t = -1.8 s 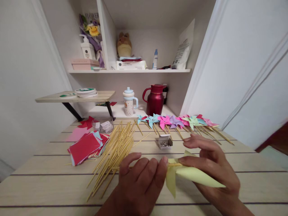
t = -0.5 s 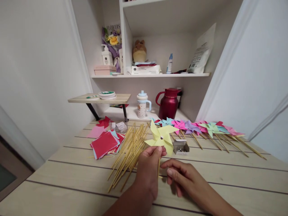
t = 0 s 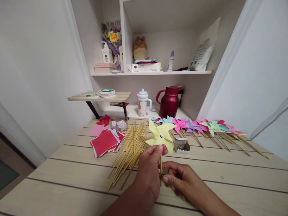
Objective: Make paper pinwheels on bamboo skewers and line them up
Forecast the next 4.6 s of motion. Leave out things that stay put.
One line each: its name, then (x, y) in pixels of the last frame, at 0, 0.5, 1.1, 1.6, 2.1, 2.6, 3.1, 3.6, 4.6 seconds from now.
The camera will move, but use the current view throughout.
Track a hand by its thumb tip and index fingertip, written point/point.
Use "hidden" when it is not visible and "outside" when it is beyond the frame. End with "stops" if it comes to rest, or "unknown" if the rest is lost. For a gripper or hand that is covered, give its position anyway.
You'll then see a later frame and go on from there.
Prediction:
yellow paper pinwheel on a skewer: (161, 137) (167, 140) (171, 135) (169, 135) (167, 130) (167, 131) (160, 137) (158, 139) (181, 123)
left hand: (165, 145)/(165, 150) (168, 147)/(168, 153) (173, 151)/(174, 154) (174, 151)/(174, 158) (163, 145)/(155, 141) unknown
right hand: (160, 176)/(158, 176) (159, 177)/(168, 184) (165, 173)/(169, 180) (165, 168)/(166, 178) (168, 162)/(169, 171) (169, 162)/(172, 172) (165, 169)/(170, 180) (164, 172)/(169, 184) (178, 155)/(176, 160)

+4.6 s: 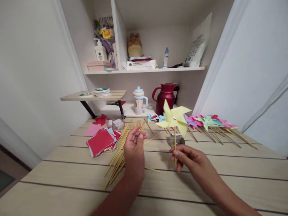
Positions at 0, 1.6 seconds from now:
yellow paper pinwheel on a skewer: (175, 119) (184, 112)
left hand: (141, 134)/(139, 127) (145, 132)/(148, 133)
right hand: (172, 150)/(170, 156) (182, 140)/(179, 147)

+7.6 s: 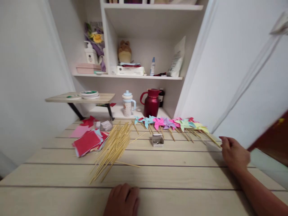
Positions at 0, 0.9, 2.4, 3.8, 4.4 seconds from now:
red paper square with diagonal slits: (86, 142) (86, 142) (91, 140) (156, 146) (155, 148)
left hand: (135, 195)/(137, 190) (83, 162)/(91, 153) (92, 144)/(95, 145) (150, 164)/(160, 160) (144, 145)/(150, 153)
right hand: (224, 137)/(221, 138) (145, 156)/(144, 159) (147, 159)/(145, 161) (156, 144)/(153, 143) (155, 143)/(154, 142)

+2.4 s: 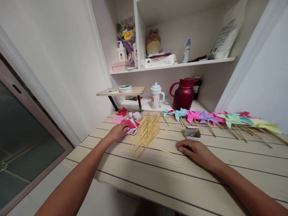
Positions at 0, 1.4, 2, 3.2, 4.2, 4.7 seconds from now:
red paper square with diagonal slits: (127, 125) (192, 136) (191, 137) (173, 134) (165, 131) (168, 129)
left hand: (129, 128)/(130, 129) (185, 152)/(197, 149) (178, 133)/(184, 142) (174, 131)/(174, 131) (165, 128)/(164, 128) (165, 127)/(167, 125)
right hand: (180, 148)/(177, 150) (192, 133)/(188, 133) (190, 133)/(189, 133) (186, 137)/(184, 132) (188, 140)/(186, 130) (181, 148)/(175, 137)

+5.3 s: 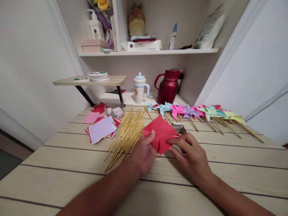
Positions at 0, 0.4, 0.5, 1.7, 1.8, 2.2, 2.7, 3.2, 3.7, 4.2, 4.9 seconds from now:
red paper square with diagonal slits: (160, 133) (160, 132) (160, 132) (163, 136) (163, 136) (162, 137) (165, 142) (175, 140) (178, 135) (171, 139) (168, 140)
left hand: (157, 129)/(160, 127) (157, 128)/(160, 128) (158, 128)/(160, 128) (172, 142)/(169, 134) (172, 142)/(169, 136) (168, 140)/(167, 134) (163, 143)/(169, 144) (169, 145)/(171, 138) (161, 129)/(166, 130) (171, 140)/(168, 148) (166, 138)/(161, 150)
right hand: (172, 146)/(167, 143) (171, 144)/(167, 143) (171, 142)/(167, 142) (171, 141)/(172, 146) (171, 141)/(172, 146) (174, 139)/(174, 132) (173, 142)/(179, 122) (176, 142)/(173, 142) (177, 137)/(173, 135) (172, 141)/(166, 140) (171, 139)/(163, 139)

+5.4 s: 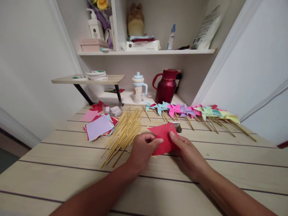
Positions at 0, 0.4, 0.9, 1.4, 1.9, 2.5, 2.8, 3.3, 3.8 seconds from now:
red paper square with diagonal slits: (163, 139) (166, 140) (165, 140) (160, 135) (155, 131) (157, 133) (158, 133) (157, 131) (157, 130)
left hand: (163, 139)/(157, 147) (162, 140)/(159, 145) (163, 137)/(164, 141) (157, 134)/(156, 138) (152, 130)/(152, 134) (154, 131)/(154, 130) (155, 131)/(155, 132) (158, 132)/(157, 137) (159, 133)/(157, 137)
right hand: (168, 132)/(160, 137) (164, 139)/(158, 137) (163, 138)/(158, 136) (171, 131)/(165, 130) (163, 146)/(161, 127) (166, 143)/(160, 135) (162, 145)/(160, 141) (164, 141)/(164, 143) (166, 138)/(167, 143)

